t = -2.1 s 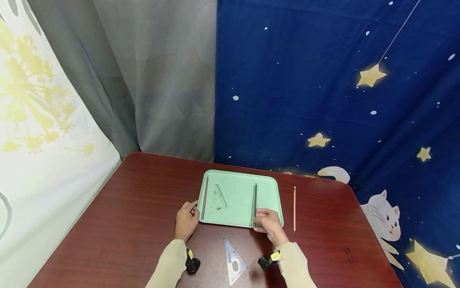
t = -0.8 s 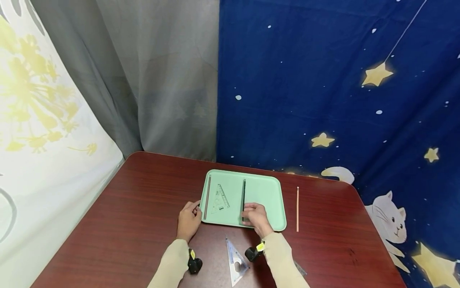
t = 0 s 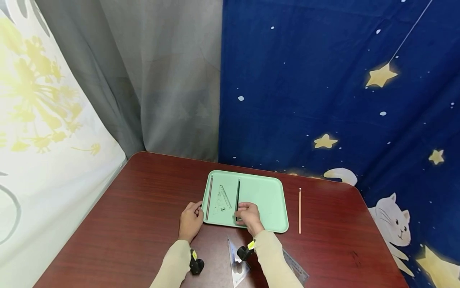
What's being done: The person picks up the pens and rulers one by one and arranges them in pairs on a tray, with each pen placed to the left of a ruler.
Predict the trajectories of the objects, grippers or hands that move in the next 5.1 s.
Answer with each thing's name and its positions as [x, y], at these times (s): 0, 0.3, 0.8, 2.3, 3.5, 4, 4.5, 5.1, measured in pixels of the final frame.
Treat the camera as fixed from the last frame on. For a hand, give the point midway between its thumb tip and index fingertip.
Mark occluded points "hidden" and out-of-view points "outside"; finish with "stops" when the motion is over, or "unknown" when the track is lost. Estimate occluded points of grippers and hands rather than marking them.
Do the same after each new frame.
right hand: [232, 210] [231, 210] [230, 210] [231, 212] [235, 222] [235, 241] [235, 252] [232, 263]

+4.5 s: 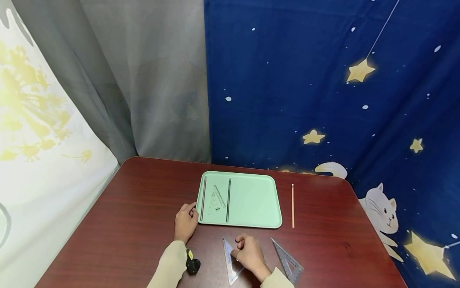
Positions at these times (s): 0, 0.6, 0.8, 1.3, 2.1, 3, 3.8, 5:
clear bluish triangle ruler: [232, 264] [232, 263] [232, 263] [235, 261] [239, 260] [242, 252] [244, 242] [245, 217]
right hand: [230, 250] [227, 260] [227, 260] [231, 257] [237, 253] [242, 246] [244, 237] [244, 216]

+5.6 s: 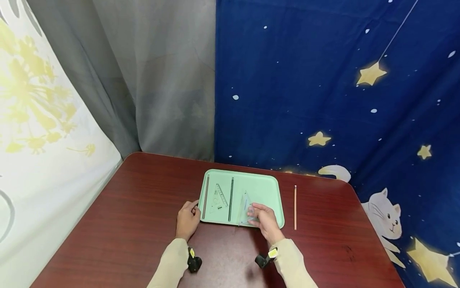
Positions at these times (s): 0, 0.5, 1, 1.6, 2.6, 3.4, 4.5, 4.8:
right hand: [247, 209] [248, 206] [247, 202] stops

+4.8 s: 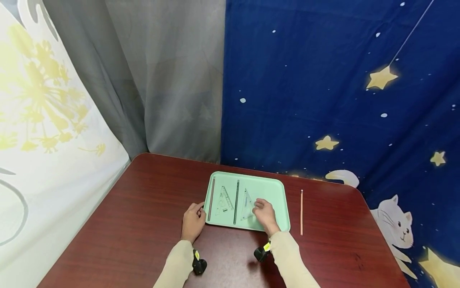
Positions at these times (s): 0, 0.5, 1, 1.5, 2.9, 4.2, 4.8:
right hand: [251, 204] [253, 206] [260, 207] [268, 214] [286, 224] [299, 222] [299, 222]

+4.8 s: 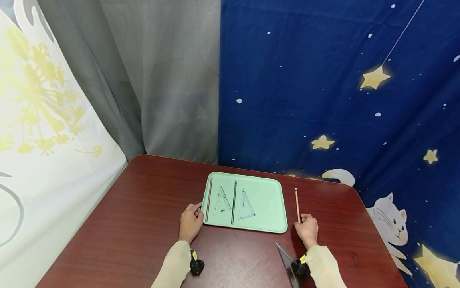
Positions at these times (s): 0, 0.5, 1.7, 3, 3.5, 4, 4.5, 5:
light orange pencil: [298, 210] [297, 212] [294, 214] [287, 211] [282, 210] [276, 208] [271, 208] [266, 207]
right hand: [296, 221] [295, 224] [290, 223] [283, 221] [278, 220] [272, 218] [267, 217] [262, 216]

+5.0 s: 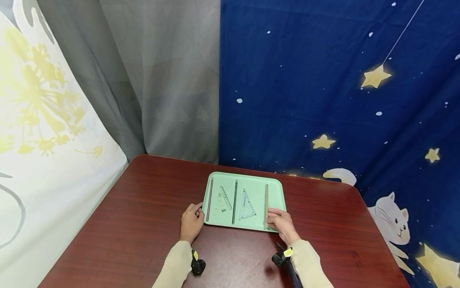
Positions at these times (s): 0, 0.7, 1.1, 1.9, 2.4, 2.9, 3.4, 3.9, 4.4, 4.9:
right hand: [263, 216] [257, 215] [256, 215] [255, 215] [255, 215] [255, 215] [256, 216] [260, 217] [267, 222] [273, 229]

